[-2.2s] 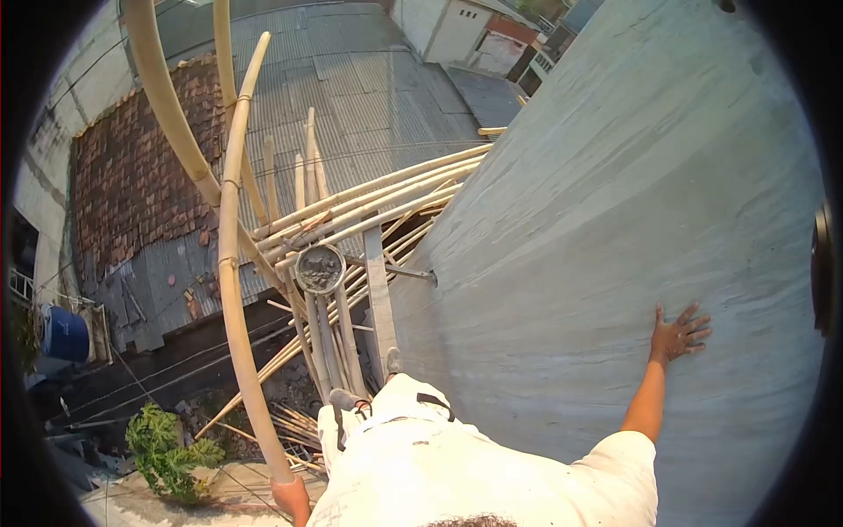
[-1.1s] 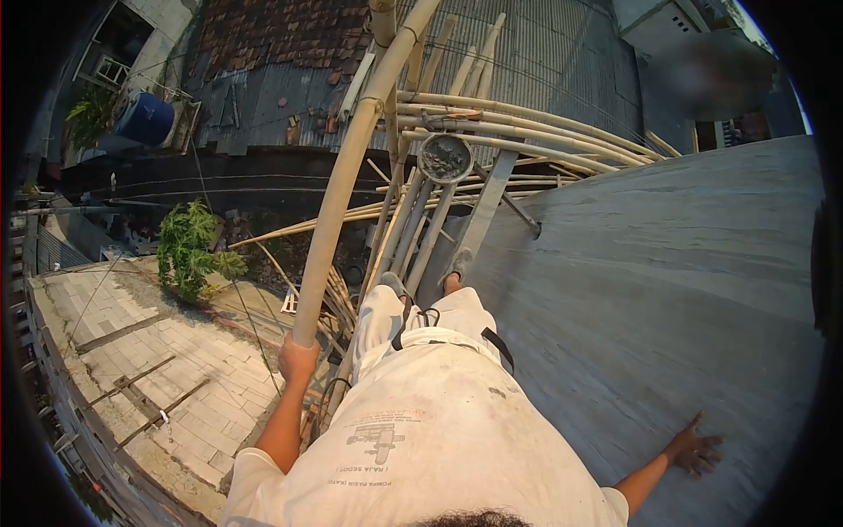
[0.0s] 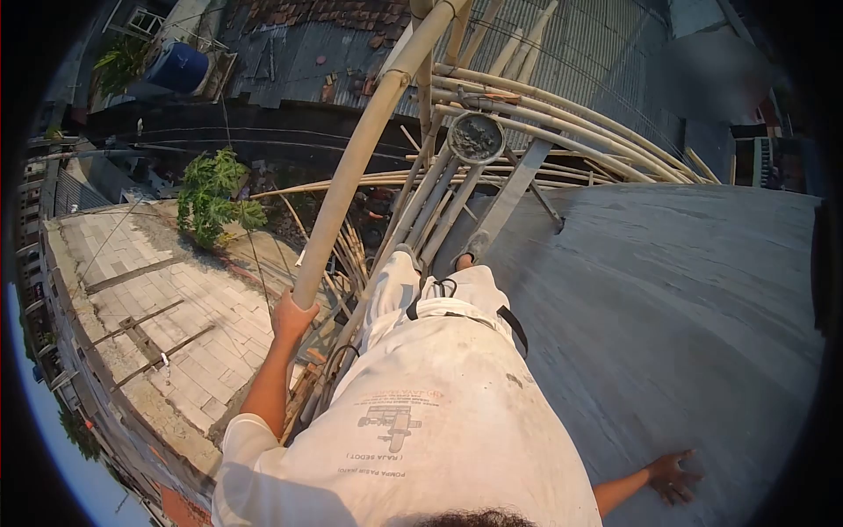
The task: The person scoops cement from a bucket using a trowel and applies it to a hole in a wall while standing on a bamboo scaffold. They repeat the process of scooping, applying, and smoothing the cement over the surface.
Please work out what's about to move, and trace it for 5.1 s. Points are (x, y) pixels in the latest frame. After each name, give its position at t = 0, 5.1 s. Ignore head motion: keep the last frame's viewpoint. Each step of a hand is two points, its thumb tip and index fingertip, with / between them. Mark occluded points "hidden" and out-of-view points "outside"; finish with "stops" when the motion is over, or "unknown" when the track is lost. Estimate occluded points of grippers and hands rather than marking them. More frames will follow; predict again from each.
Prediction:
left hand: (317, 305)/(293, 289) (333, 249)/(312, 231)

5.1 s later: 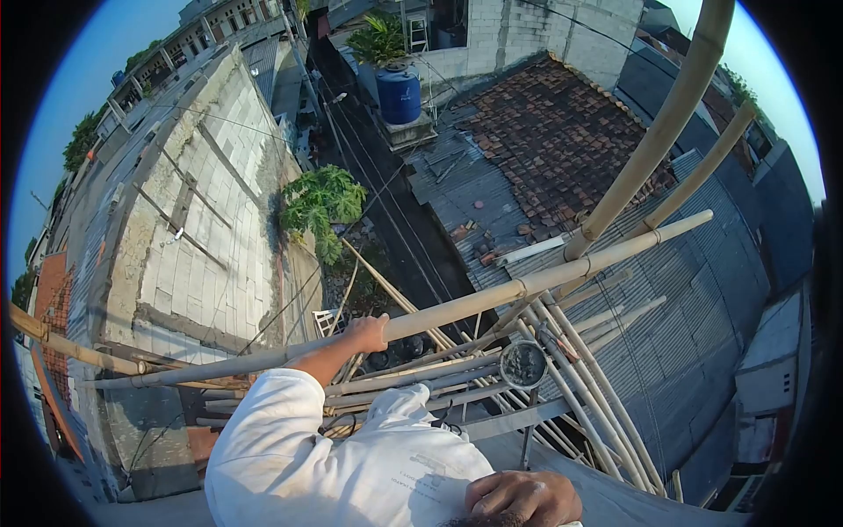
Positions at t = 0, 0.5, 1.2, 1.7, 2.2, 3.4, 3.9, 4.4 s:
left hand: (384, 344)/(383, 321) (384, 345)/(383, 322) (383, 345)/(383, 322) (382, 346)/(381, 323) (456, 329)/(459, 288) (455, 309)/(446, 292) unknown

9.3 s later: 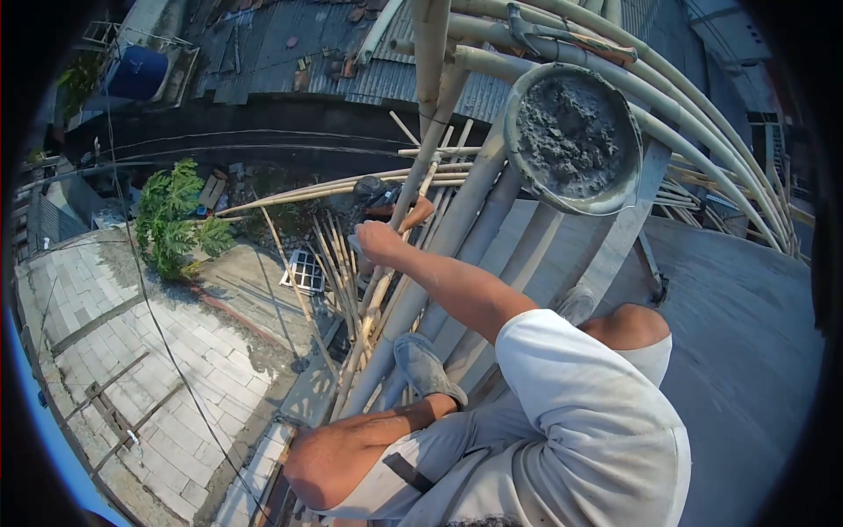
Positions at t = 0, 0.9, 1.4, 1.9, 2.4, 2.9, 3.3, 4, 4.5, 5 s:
round bucket of cement: (573, 137) (573, 137) (573, 137) (568, 137) (553, 134) (530, 198) (531, 195) (534, 190) stops
pointed trowel with wooden handle: hidden (623, 216) (556, 190) (668, 135) (636, 87) (636, 187) (674, 166) (607, 204) (590, 184) (617, 188)

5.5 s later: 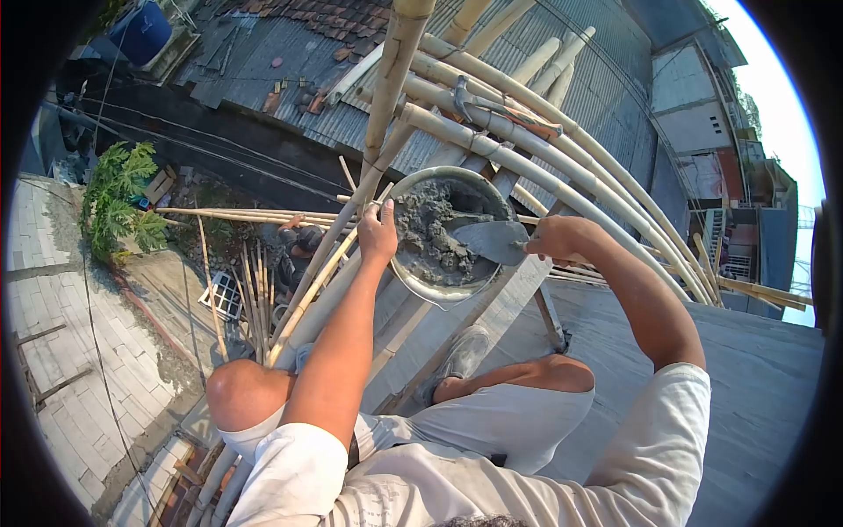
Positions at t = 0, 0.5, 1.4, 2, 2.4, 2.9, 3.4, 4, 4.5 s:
pointed trowel with wooden handle: (507, 242) (499, 235) (520, 199) (496, 244) (479, 240) (480, 237) (479, 236) (498, 241) (480, 259)
right hand: (527, 249)/(546, 260) (521, 247)/(535, 251) (546, 217)/(554, 211) (520, 267)/(522, 253) (504, 248)/(523, 248) (502, 251)/(515, 246) (510, 245)/(527, 246) (524, 251)/(535, 256) (504, 279)/(503, 275)

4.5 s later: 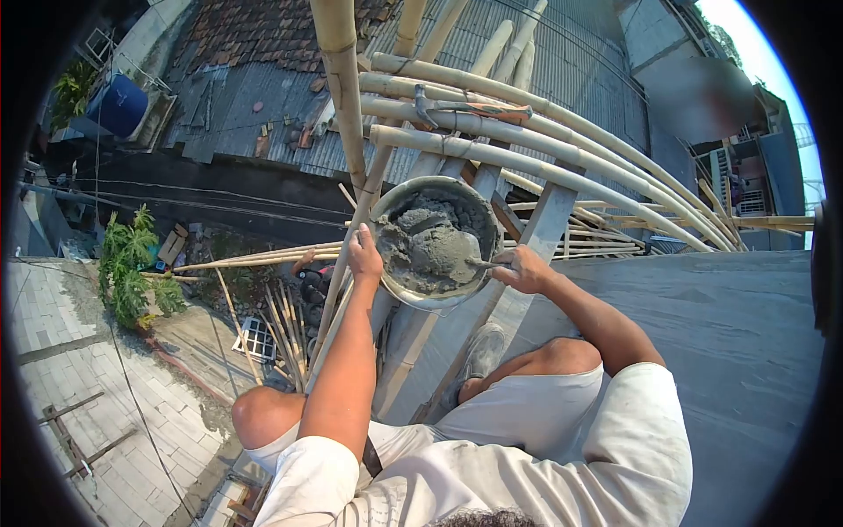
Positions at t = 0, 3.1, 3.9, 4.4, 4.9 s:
pointed trowel with wooden handle: (468, 260) hidden (470, 227) (481, 253) (463, 270)

